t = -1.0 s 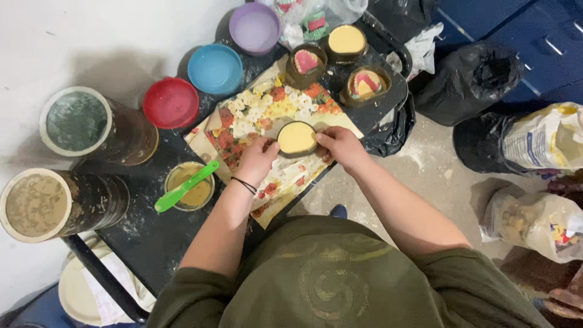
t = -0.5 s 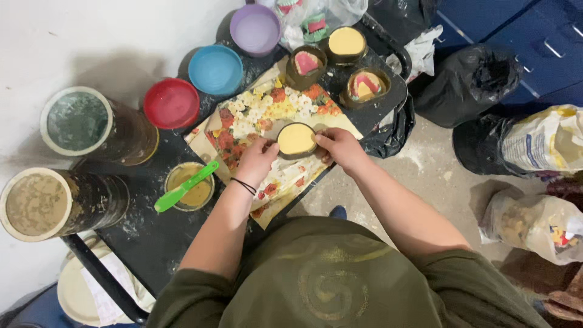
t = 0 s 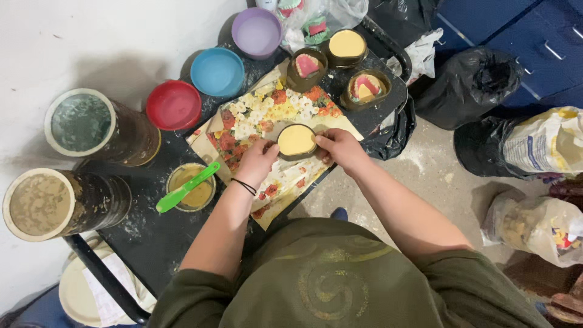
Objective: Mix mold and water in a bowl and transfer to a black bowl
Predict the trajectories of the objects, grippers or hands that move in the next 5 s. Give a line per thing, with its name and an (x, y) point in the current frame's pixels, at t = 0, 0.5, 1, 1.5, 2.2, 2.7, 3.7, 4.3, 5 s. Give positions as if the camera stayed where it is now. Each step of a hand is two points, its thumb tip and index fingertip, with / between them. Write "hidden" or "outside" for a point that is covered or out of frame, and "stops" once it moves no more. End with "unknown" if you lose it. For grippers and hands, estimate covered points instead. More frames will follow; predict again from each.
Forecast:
green plastic spatula: (189, 187) (189, 187) (189, 187) (189, 187) (297, 112) (318, 125) (320, 128) (324, 129) (325, 120)
left hand: (276, 146)/(275, 147) (277, 145)/(275, 148) (277, 147)/(275, 148) (266, 202)/(255, 190) (266, 216)/(258, 199) (273, 208)/(264, 190) (273, 208)/(263, 188) (272, 211)/(264, 191) (265, 216)/(256, 197)
right hand: (316, 139)/(318, 139) (316, 138)/(318, 138) (315, 138)/(314, 141) (238, 165)/(233, 149) (328, 111)/(329, 104) (346, 115)/(342, 112) (346, 123)/(344, 118) (349, 123)/(347, 118) (362, 115)/(359, 111)

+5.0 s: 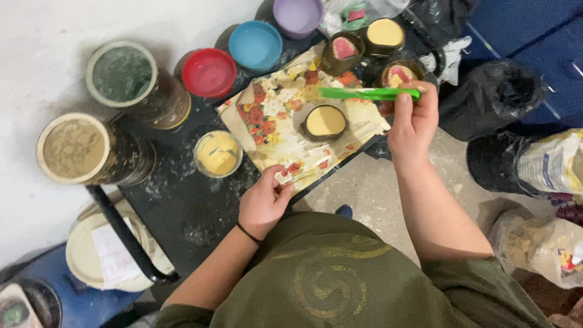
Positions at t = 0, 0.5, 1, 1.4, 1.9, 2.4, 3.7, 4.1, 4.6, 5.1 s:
green plastic spatula: (369, 94) (214, 154) (220, 152) stops
left hand: (290, 188)/(282, 170) (281, 194)/(273, 180) (308, 127)/(300, 124) (308, 126)/(300, 125) (309, 125)/(302, 125) (309, 126)/(298, 122) (285, 137)/(266, 121) (239, 181)/(205, 122) (238, 165)/(210, 120) (319, 113)/(307, 66)
right hand: (406, 93)/(403, 89) (236, 143)/(247, 134) (344, 119)/(345, 122) (343, 120)/(342, 121) (345, 118)/(346, 118) (348, 120)/(347, 121) (319, 101)/(335, 112) (252, 129)/(258, 141) (265, 171)/(248, 165) (330, 151)/(315, 116)

